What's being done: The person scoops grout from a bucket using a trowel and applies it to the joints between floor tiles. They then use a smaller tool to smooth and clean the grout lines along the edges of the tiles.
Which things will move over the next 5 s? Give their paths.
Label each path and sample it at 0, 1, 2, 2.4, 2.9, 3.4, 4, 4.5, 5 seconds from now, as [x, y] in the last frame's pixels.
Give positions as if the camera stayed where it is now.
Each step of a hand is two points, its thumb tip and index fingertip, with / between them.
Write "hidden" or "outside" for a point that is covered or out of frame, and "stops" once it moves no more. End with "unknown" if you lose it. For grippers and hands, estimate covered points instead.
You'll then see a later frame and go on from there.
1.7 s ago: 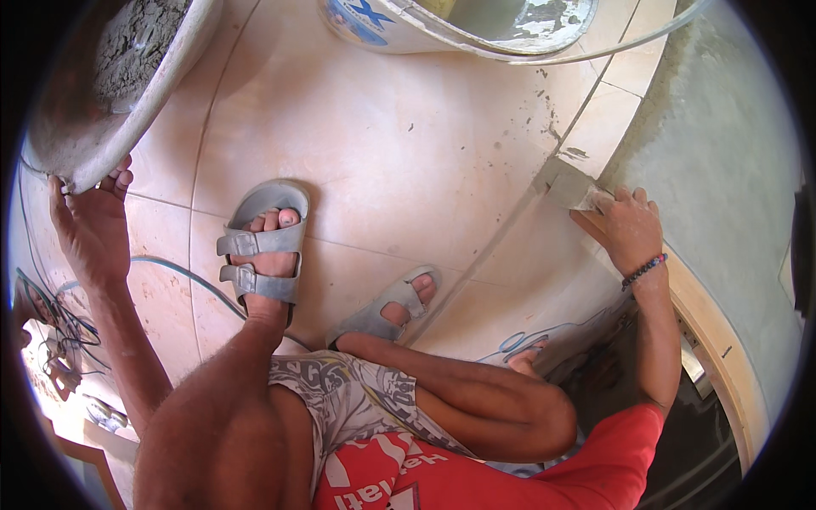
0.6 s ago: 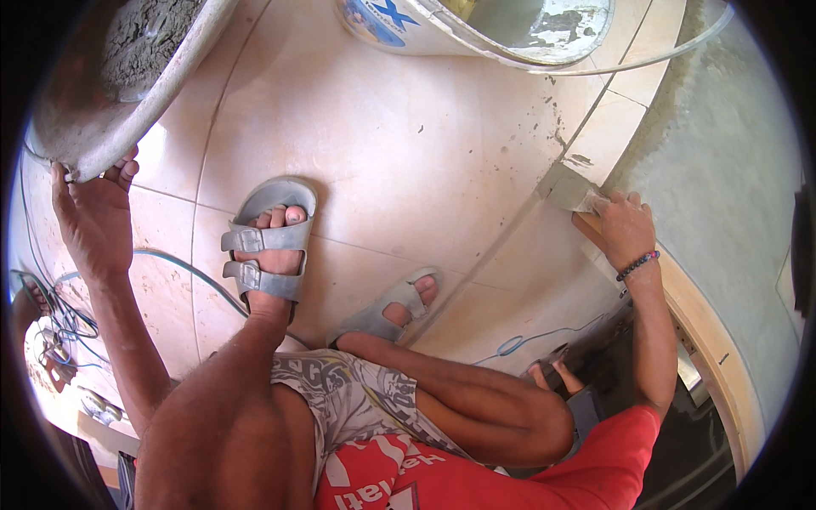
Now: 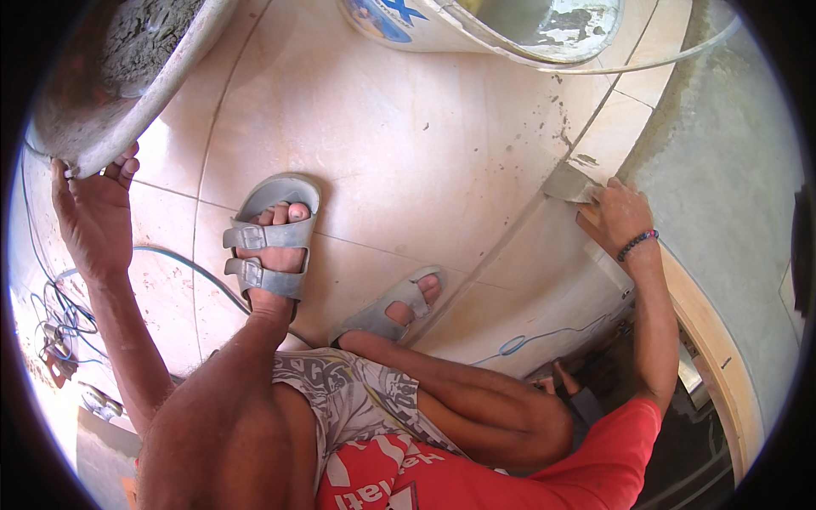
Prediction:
metal putty knife with dark handle: [584, 191] [598, 195] [606, 194] [579, 259] [580, 251] [585, 244] [585, 227] [598, 241] [591, 247]
right hand: [589, 215]/[598, 201] [609, 224]/[609, 201] [599, 224]/[623, 205] [597, 290]/[594, 261] [590, 279]/[593, 261] [593, 264]/[598, 258] [596, 249]/[595, 254] [606, 259]/[605, 259] [596, 274]/[592, 279]

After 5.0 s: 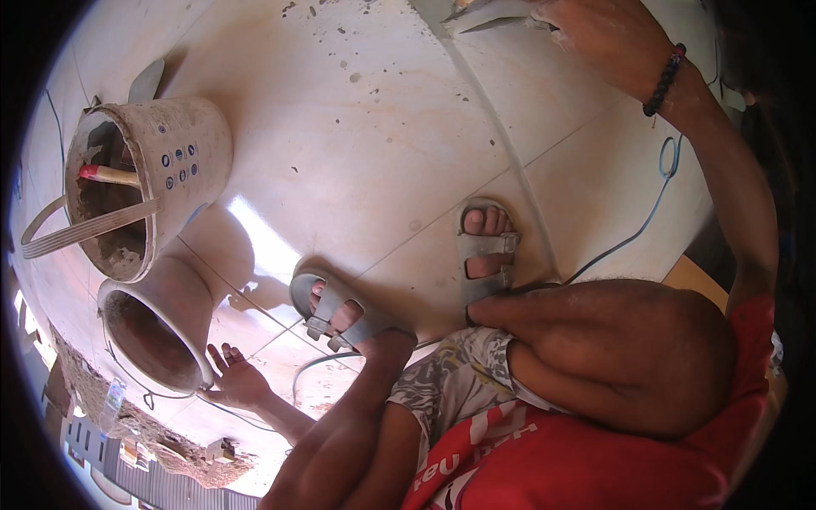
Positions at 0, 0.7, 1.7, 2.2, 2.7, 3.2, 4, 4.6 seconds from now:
metal putty knife with dark handle: [516, 13] [502, 2] [526, 11] [499, 4] [500, 48] [457, 20] [444, 12] [506, 47]
right hand: [566, 25]/[578, 32] outside [577, 23]/[561, 7] [538, 1]/outside [570, 50]/[532, 30] outside outside [571, 46]/[543, 19]

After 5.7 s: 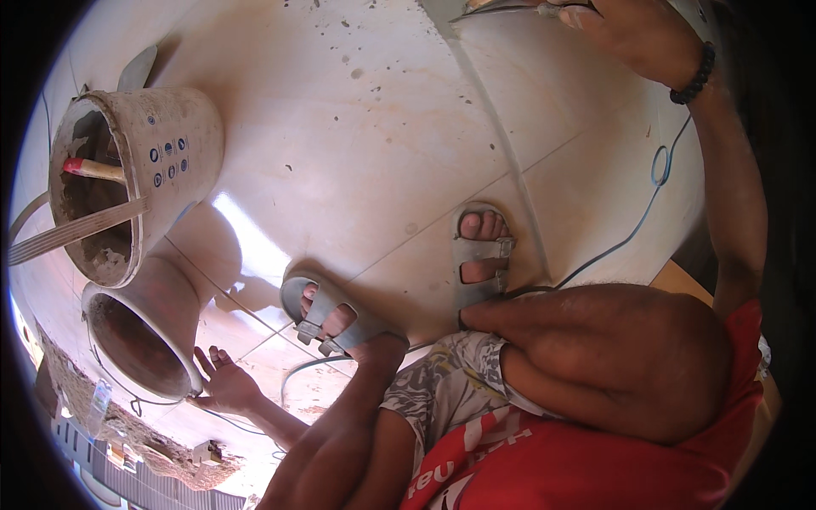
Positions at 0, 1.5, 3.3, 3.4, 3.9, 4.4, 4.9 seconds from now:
metal putty knife with dark handle: [535, 6] [510, 67] [534, 49] [535, 56] [504, 56] [435, 5] outside
left hand: [187, 394]/[186, 360] [191, 396]/[190, 367] [206, 356]/[198, 357] [204, 361]/[195, 358] [192, 402]/[190, 368] stops
right hand: [577, 9]/[575, 15] [546, 109]/[531, 76] [572, 57]/[560, 36] [576, 64]/[561, 43] [586, 75]/[547, 42] outside outside

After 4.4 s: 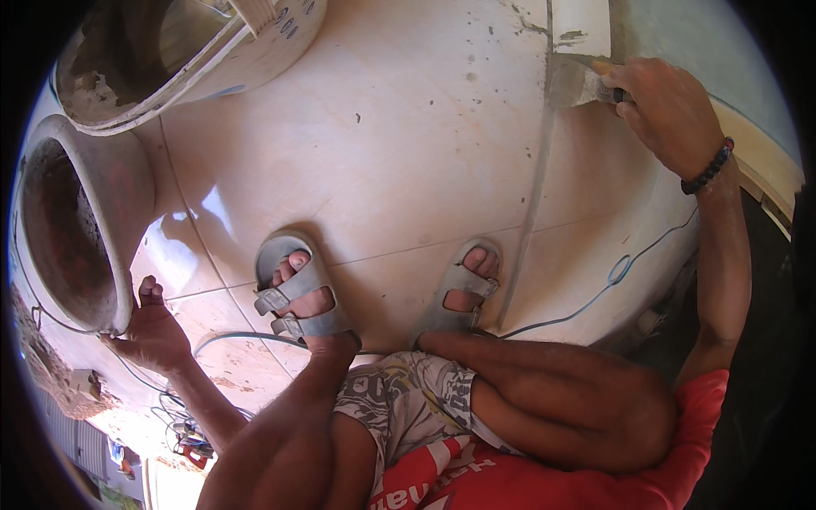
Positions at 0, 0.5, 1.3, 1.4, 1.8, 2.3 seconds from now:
metal putty knife with dark handle: [590, 85] [589, 77] [670, 120] [657, 121] [618, 95] [658, 37]
right hand: [635, 102]/[622, 78] [624, 83]/[624, 75] [718, 169]/[709, 133] [710, 166]/[700, 129] [665, 123]/[654, 94] [707, 68]/[696, 40]

